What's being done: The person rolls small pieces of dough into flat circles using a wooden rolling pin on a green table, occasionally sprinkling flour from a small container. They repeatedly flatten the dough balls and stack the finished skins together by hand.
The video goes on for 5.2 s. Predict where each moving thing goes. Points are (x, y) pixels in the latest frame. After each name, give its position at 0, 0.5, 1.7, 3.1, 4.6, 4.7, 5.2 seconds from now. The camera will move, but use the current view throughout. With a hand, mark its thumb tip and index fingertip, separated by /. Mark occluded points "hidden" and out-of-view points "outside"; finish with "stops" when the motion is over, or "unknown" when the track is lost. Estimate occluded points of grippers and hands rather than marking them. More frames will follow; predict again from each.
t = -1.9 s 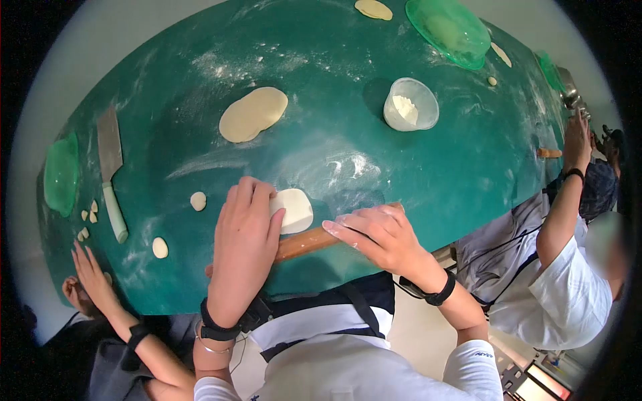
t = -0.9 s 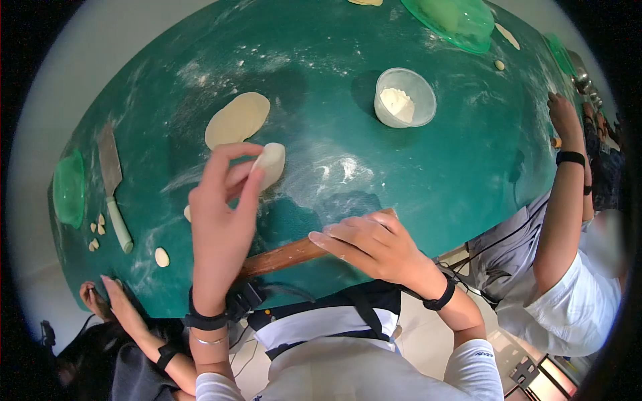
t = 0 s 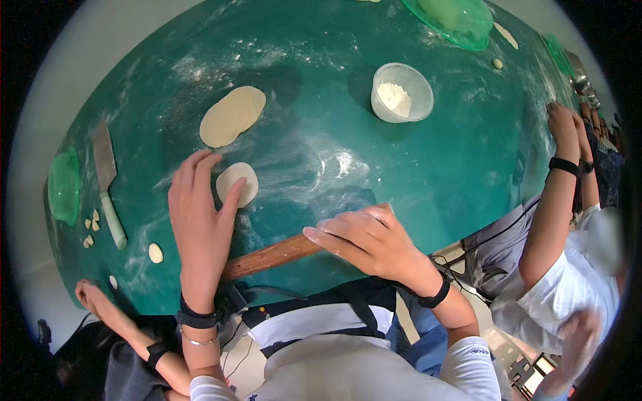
wooden rolling pin: (299, 247) (295, 247) (285, 249) (297, 244) (320, 242) (325, 232) (315, 208)
flat dough wrapper: (237, 184) (237, 194) (246, 213) (275, 170) (310, 204) stops
left hand: (236, 183)/(221, 166) (238, 196)/(220, 183) (231, 209)/(220, 204) (283, 230)/(289, 169) (289, 218)/(309, 170) (256, 213)/(260, 153) (268, 239)/(233, 184)
right hand: (341, 242)/(309, 227) (338, 241)/(314, 227) (335, 240)/(313, 223) (342, 238)/(316, 219) (364, 242)/(343, 223) (384, 225)/(367, 207) (360, 211)/(346, 155)

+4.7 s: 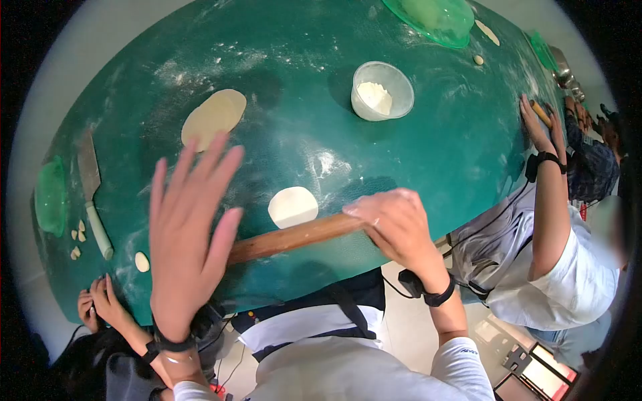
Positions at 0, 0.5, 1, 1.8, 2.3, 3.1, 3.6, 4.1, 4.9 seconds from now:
wooden rolling pin: (308, 233) (297, 209) (291, 189) (295, 214) (310, 238) (323, 238) (306, 241) (306, 241) (305, 255)
flat dough wrapper: (293, 208) (293, 208) (293, 208) (293, 208) (293, 208) (302, 212) (204, 138) (196, 133) (196, 133)
small dough piece: (168, 214) (168, 214) (168, 214) (168, 214) (168, 214) (168, 214) (168, 214) (168, 214) (283, 233)
left hand: (238, 216)/(241, 156) (252, 242)/(215, 189) (238, 200)/(212, 161) (260, 242)/(220, 196) (254, 226)/(253, 192) (295, 206)/(289, 196) (191, 133)/(194, 113) (162, 146)/(160, 131) (276, 247)/(279, 228)
right hand: (367, 223)/(348, 206) (342, 210)/(326, 155) (324, 173)/(318, 125) (343, 215)/(335, 162) (361, 230)/(349, 217) (363, 232)/(350, 220) (366, 226)/(350, 213) (366, 225)/(349, 214) (352, 239)/(328, 228)

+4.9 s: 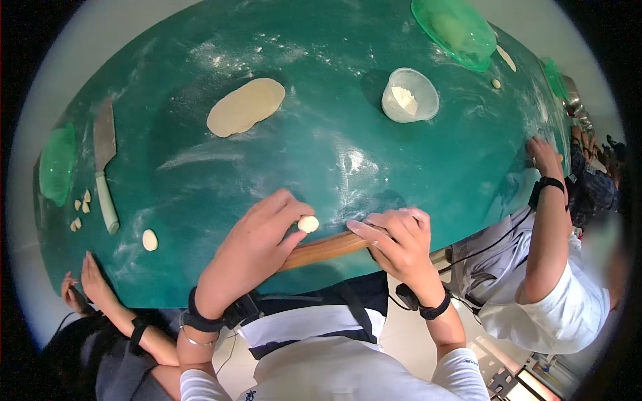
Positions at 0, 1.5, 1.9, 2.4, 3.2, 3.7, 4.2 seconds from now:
wooden rolling pin: (326, 248) (297, 236) (309, 247) (310, 252) (306, 255) (306, 241) (285, 223)
small dough piece: (308, 224) (309, 222) (320, 239) (316, 241) (249, 191) (302, 225) (302, 225)
left hand: (301, 237)/(307, 217) (277, 254)/(248, 205) (325, 252)/(322, 228) (318, 247)/(304, 240) (253, 205)/(252, 176) (234, 243)/(224, 210) (258, 230)/(227, 184)
right hand: (372, 236)/(353, 223) (332, 242)/(323, 199) (336, 254)/(338, 227) (336, 254)/(335, 232) (337, 256)/(335, 236) (338, 248)/(337, 218) (315, 221)/(301, 162)

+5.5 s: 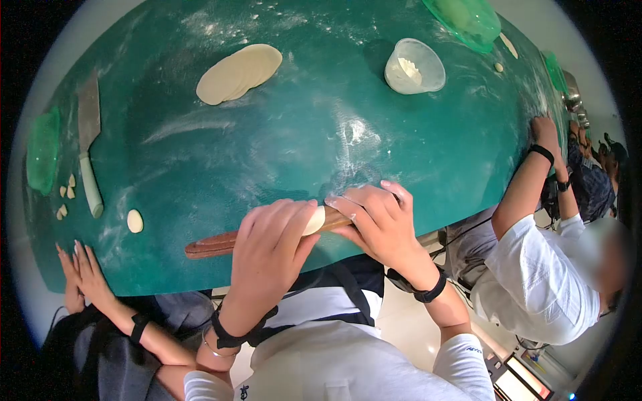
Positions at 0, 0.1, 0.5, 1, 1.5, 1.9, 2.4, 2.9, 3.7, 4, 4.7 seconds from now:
wooden rolling pin: (299, 227) (300, 226) (302, 238) (300, 235) (294, 235) (276, 227) (249, 209) (248, 201) (279, 240) (292, 231) (287, 195)
small dough piece: (312, 220) (312, 220) (286, 209) (241, 187) (270, 205) (270, 205) (270, 205) (270, 205) (288, 238) (287, 232) (315, 237)
left hand: (309, 239)/(312, 202) (311, 235)/(314, 206) (275, 211)/(275, 204) (248, 227)/(243, 175) (259, 247)/(261, 217) (218, 254)/(210, 219) (220, 230)/(190, 190) (200, 226)/(178, 177) (250, 249)/(250, 218) (278, 241)/(276, 206) (296, 246)/(305, 237)
right hand: (336, 226)/(331, 199) (334, 227)/(331, 199) (338, 233)/(329, 215) (344, 230)/(332, 216) (342, 229)/(331, 213) (324, 224)/(310, 195) (282, 203)/(260, 146) (284, 201)/(257, 140) (335, 227)/(312, 216) (335, 223)/(314, 212) (335, 212)/(325, 182)

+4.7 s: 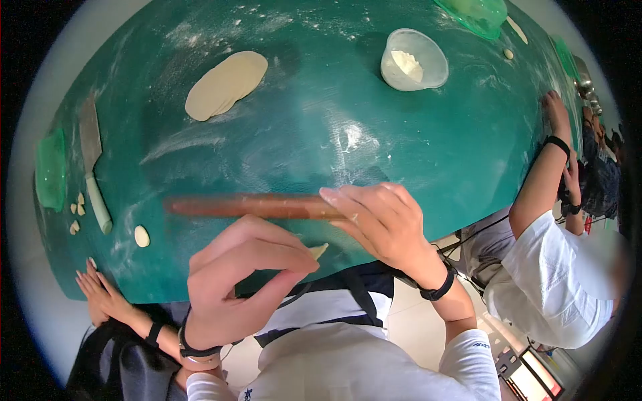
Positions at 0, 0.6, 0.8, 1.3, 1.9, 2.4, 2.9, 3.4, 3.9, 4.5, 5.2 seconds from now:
wooden rolling pin: (289, 207) (313, 224) (314, 225) (311, 226) (296, 232) (274, 196) (260, 170) (280, 203) (294, 222) (295, 228) (269, 217)
small dough piece: (316, 253) (327, 110) (339, 139) (270, 140) (290, 180) (290, 180) (290, 180) (299, 196) (299, 202) (250, 189) (250, 189)
left hand: (295, 263)/(301, 257) (305, 136)/(322, 96) (312, 181)/(344, 131) (289, 199)/(287, 133) (269, 253)/(241, 197) (267, 235)/(216, 182) unknown
right hand: (341, 221)/(327, 192) (362, 239)/(355, 213) (361, 238)/(354, 216) (360, 237)/(353, 215) (358, 234)/(341, 214) (329, 195)/(303, 142) (305, 152)/(287, 93) (341, 208)/(324, 169) (349, 212)/(328, 192) (350, 212)/(328, 200) (331, 208)/(306, 177)

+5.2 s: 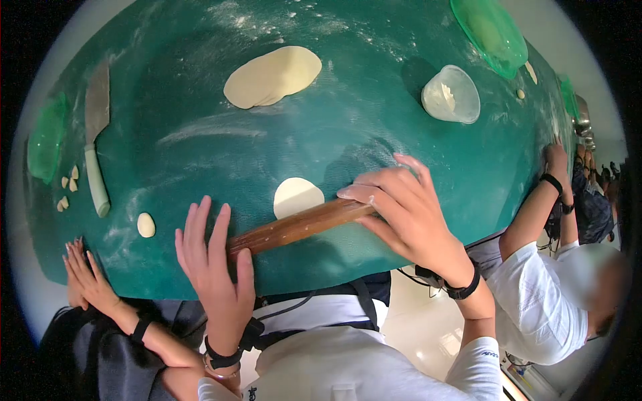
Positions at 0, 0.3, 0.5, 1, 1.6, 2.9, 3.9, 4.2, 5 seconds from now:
wooden rolling pin: (304, 224) (290, 216) (281, 202) (276, 195) (295, 222) (297, 260) (302, 235) (296, 221) (280, 218)
small dough piece: (298, 199) (298, 199) (298, 199) (298, 199) (303, 220) (200, 188) (301, 194) stops
clear plastic flour container: (450, 95) (450, 95) (450, 95) (450, 95) (450, 95) (450, 95) (450, 95) (450, 95) (159, 137)
left hand: (247, 247)/(225, 209) (260, 242)/(217, 195) (249, 221)/(211, 170) (234, 208)/(204, 157) (265, 261)/(232, 211) (190, 200)/(192, 193) (271, 258)/(272, 224) (267, 246)/(251, 202) (270, 237)/(248, 201)
right hand: (362, 221)/(348, 191) (346, 213)/(324, 174) (328, 201)/(308, 138) (318, 182)/(305, 119) (349, 229)/(333, 190) (364, 250)/(348, 244) (357, 232)/(347, 217) (357, 218)/(346, 190) (171, 180)/(172, 150)

